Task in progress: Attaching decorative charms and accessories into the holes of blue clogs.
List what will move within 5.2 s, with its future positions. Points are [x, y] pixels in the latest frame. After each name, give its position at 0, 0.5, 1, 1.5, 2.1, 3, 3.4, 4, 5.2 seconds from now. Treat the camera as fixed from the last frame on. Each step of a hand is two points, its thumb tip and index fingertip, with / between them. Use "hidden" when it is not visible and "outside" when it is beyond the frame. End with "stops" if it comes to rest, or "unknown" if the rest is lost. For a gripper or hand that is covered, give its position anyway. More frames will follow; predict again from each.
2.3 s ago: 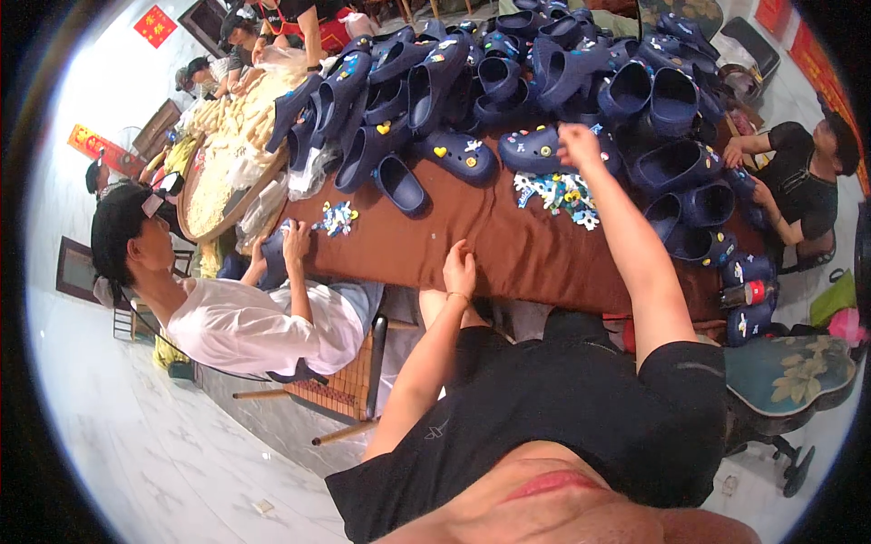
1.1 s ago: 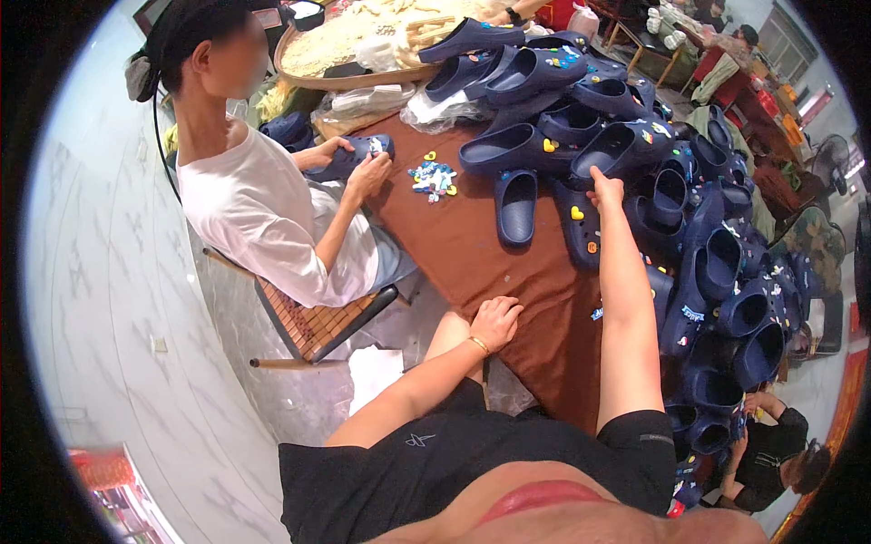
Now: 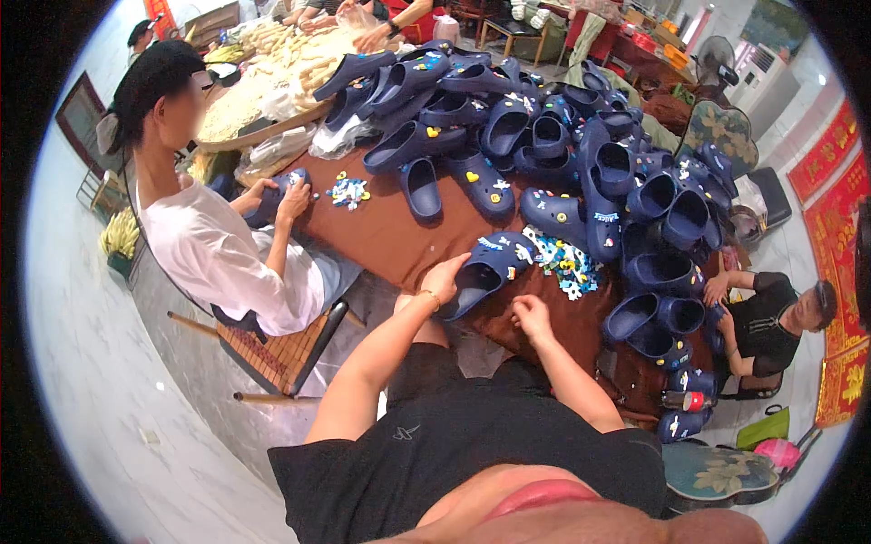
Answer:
left hand: [451, 279]/[468, 255] [468, 278]/[475, 265] [488, 292]/[483, 287] [485, 292]/[483, 287] [486, 289]/[481, 284] [482, 294]/[480, 289] [480, 288]/[474, 285] [480, 290]/[477, 284] [484, 295]/[480, 291]
right hand: [515, 306]/[514, 300] [529, 274]/[541, 257] [496, 248]/[496, 233] [507, 258]/[507, 257] [524, 241]/[522, 235] [520, 269]/[526, 260] [562, 277]/[570, 266] [527, 295]/[536, 285] [518, 258]/[520, 242]

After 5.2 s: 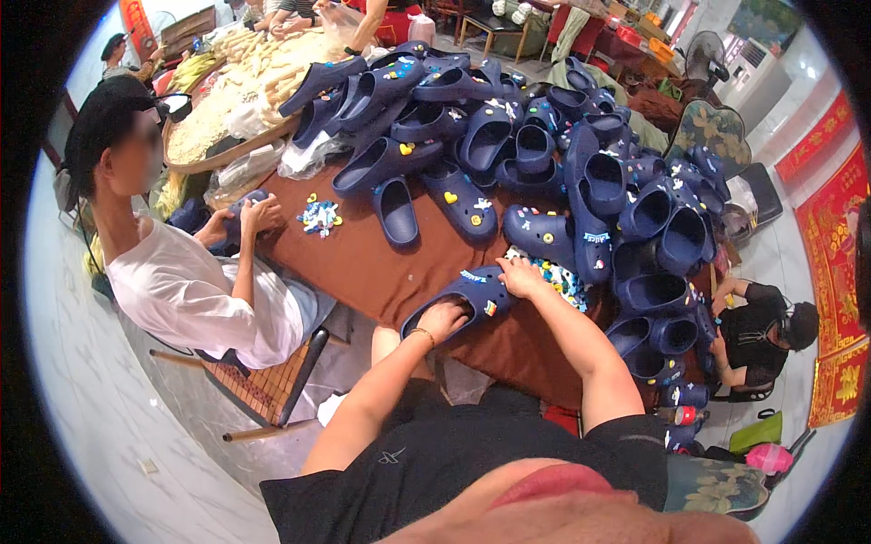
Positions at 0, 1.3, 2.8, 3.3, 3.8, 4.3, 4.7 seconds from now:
navy clog with rainbow and logo charms: [465, 299] [532, 242] hidden hidden hidden hidden hidden
navy clog with small blue and pink charms: [395, 211] [395, 211] [448, 292] [462, 307] [461, 303] [464, 310] [457, 309]
left hand: [465, 322]/[462, 316] [505, 316]/[510, 294] [427, 350]/[433, 345] [455, 324]/[459, 320] [460, 322]/[458, 320] stops
right hand: [500, 280]/[502, 262] [513, 324]/[528, 301] [502, 334]/[505, 332] [506, 295]/[503, 281] [493, 295]/[494, 286] [496, 296]/[502, 293] [473, 284]/[456, 272]

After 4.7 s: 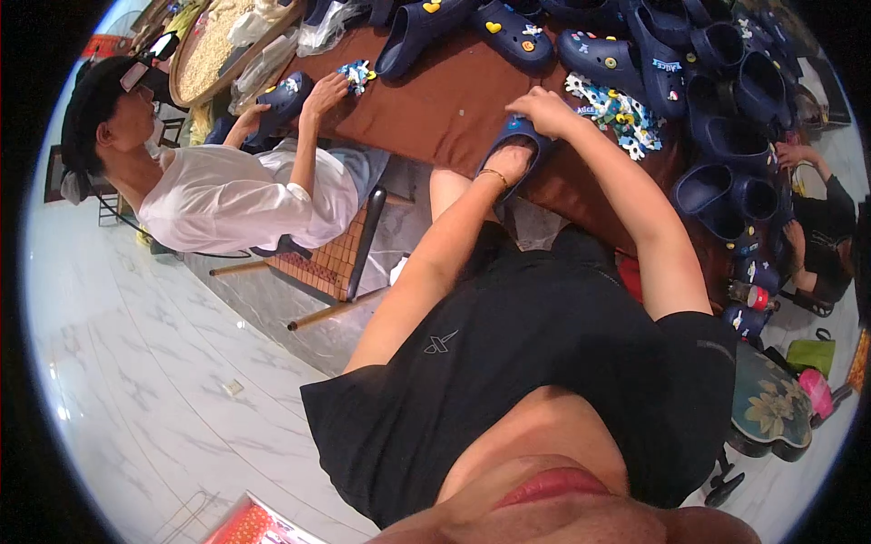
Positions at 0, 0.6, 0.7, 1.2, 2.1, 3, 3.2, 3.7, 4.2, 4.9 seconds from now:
navy clog with small blue and pink charms: [517, 144] [519, 148] [517, 148] [528, 141] [518, 145] [520, 150] [527, 134] [530, 138] [531, 139] [769, 197]
left hand: [527, 160]/[528, 160] [527, 161]/[528, 160] [527, 161]/[530, 159] [526, 162]/[526, 161] [523, 164]/[521, 163] [528, 170]/[529, 168] [523, 164]/[524, 163] [521, 161]/[519, 161] [524, 155]/[519, 151] [579, 220]/[595, 205]
right hand: [532, 117]/[511, 106] [524, 117]/[515, 116] [523, 120]/[517, 120] [544, 101]/[542, 93] [540, 117]/[565, 125] [555, 123]/[562, 132] [566, 118]/[563, 129] [636, 95]/[622, 99] [556, 181]/[556, 174] [747, 207]/[741, 204]

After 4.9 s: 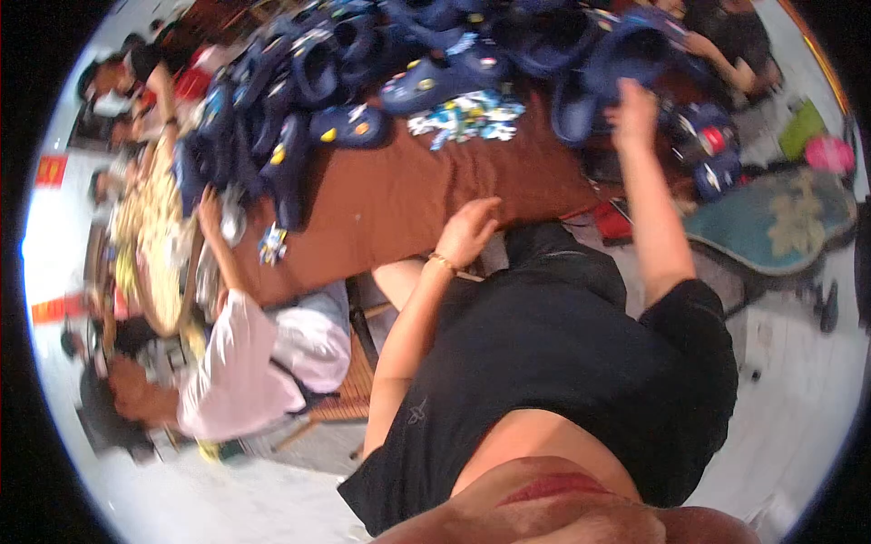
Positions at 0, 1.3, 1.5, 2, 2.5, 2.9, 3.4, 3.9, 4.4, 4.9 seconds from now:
navy clog with small blue and pink charms: [629, 57] [677, 125] [677, 125] [677, 125] hidden hidden hidden hidden hidden hidden
navy clog with yellow heart charm: [287, 170] [287, 170] [287, 170] [287, 170] [313, 175] [376, 194] [411, 195] stops
right hand: [625, 84]/[621, 87] [587, 127]/[586, 126] [520, 161]/[518, 152] [504, 176]/[500, 169] [503, 177]/[500, 170] [503, 174]/[500, 168] [486, 156]/[485, 153] [466, 134]/[471, 130] [422, 157]/[421, 153] [444, 149]/[434, 145]

